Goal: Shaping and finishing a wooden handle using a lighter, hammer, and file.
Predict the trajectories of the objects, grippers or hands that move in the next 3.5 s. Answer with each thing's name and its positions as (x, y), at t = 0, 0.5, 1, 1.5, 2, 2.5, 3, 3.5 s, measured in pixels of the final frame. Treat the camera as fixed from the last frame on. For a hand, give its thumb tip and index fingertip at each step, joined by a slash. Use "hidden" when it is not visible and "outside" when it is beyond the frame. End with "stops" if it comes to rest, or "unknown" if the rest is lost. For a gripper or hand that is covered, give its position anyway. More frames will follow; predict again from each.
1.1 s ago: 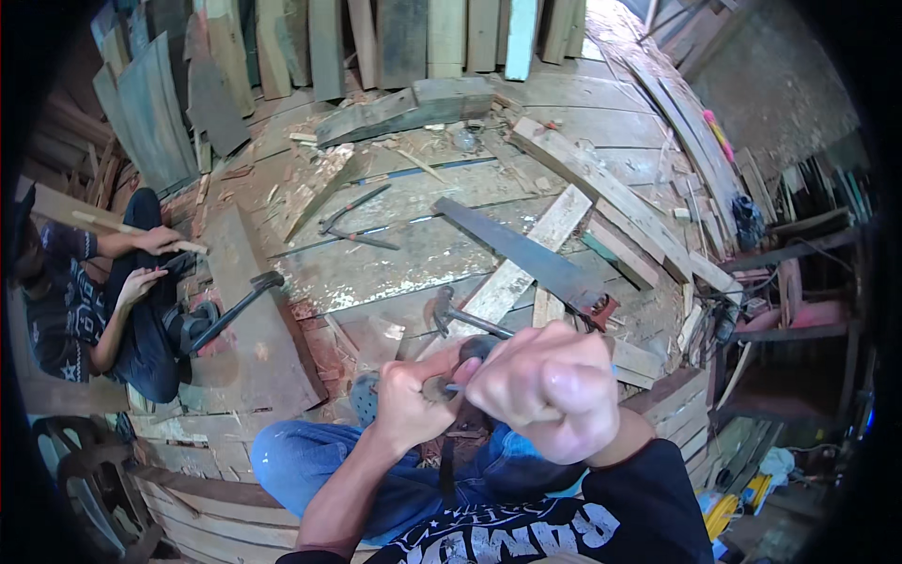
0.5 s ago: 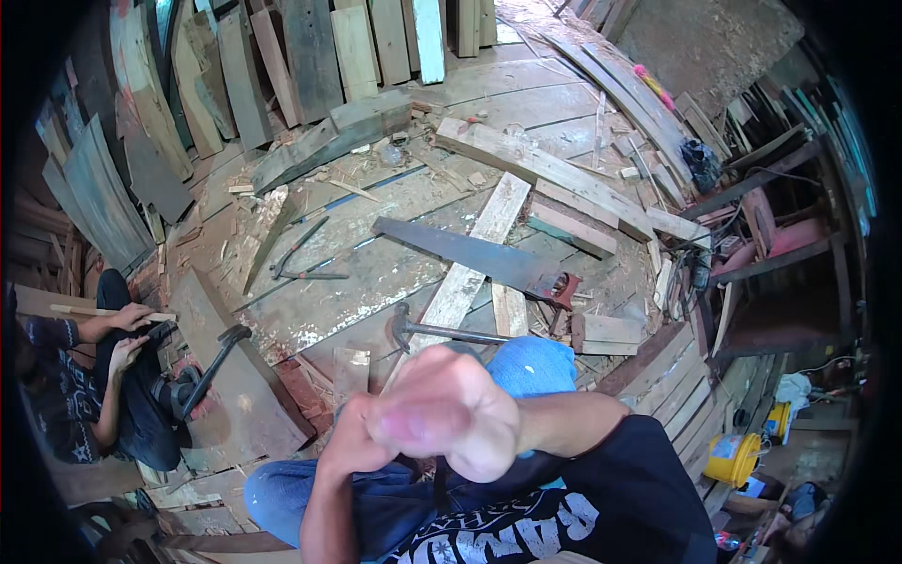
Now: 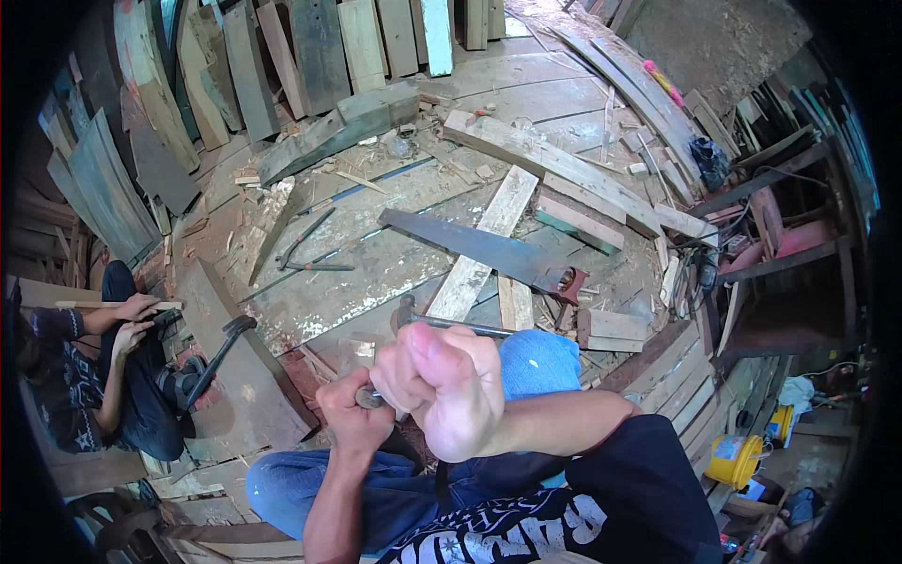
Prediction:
wooden handle with metal ferrule: (369, 398) (363, 390) (366, 387) (368, 393) (396, 392) (458, 444) hidden hidden
slim metal file: hidden hidden (362, 394) (367, 385) (359, 336) (854, 165) hidden hidden
left hand: (393, 386)/(383, 385) (390, 373)/(379, 373) (389, 375)/(377, 376) (389, 368)/(374, 390) (419, 382)/(402, 388) (522, 444)/(500, 409) unknown
right hand: (427, 337)/(417, 399) (400, 355)/(402, 403) (394, 363)/(388, 404) (418, 373)/(431, 421) (419, 271)/(414, 334) (682, 56)/(719, 236) unknown

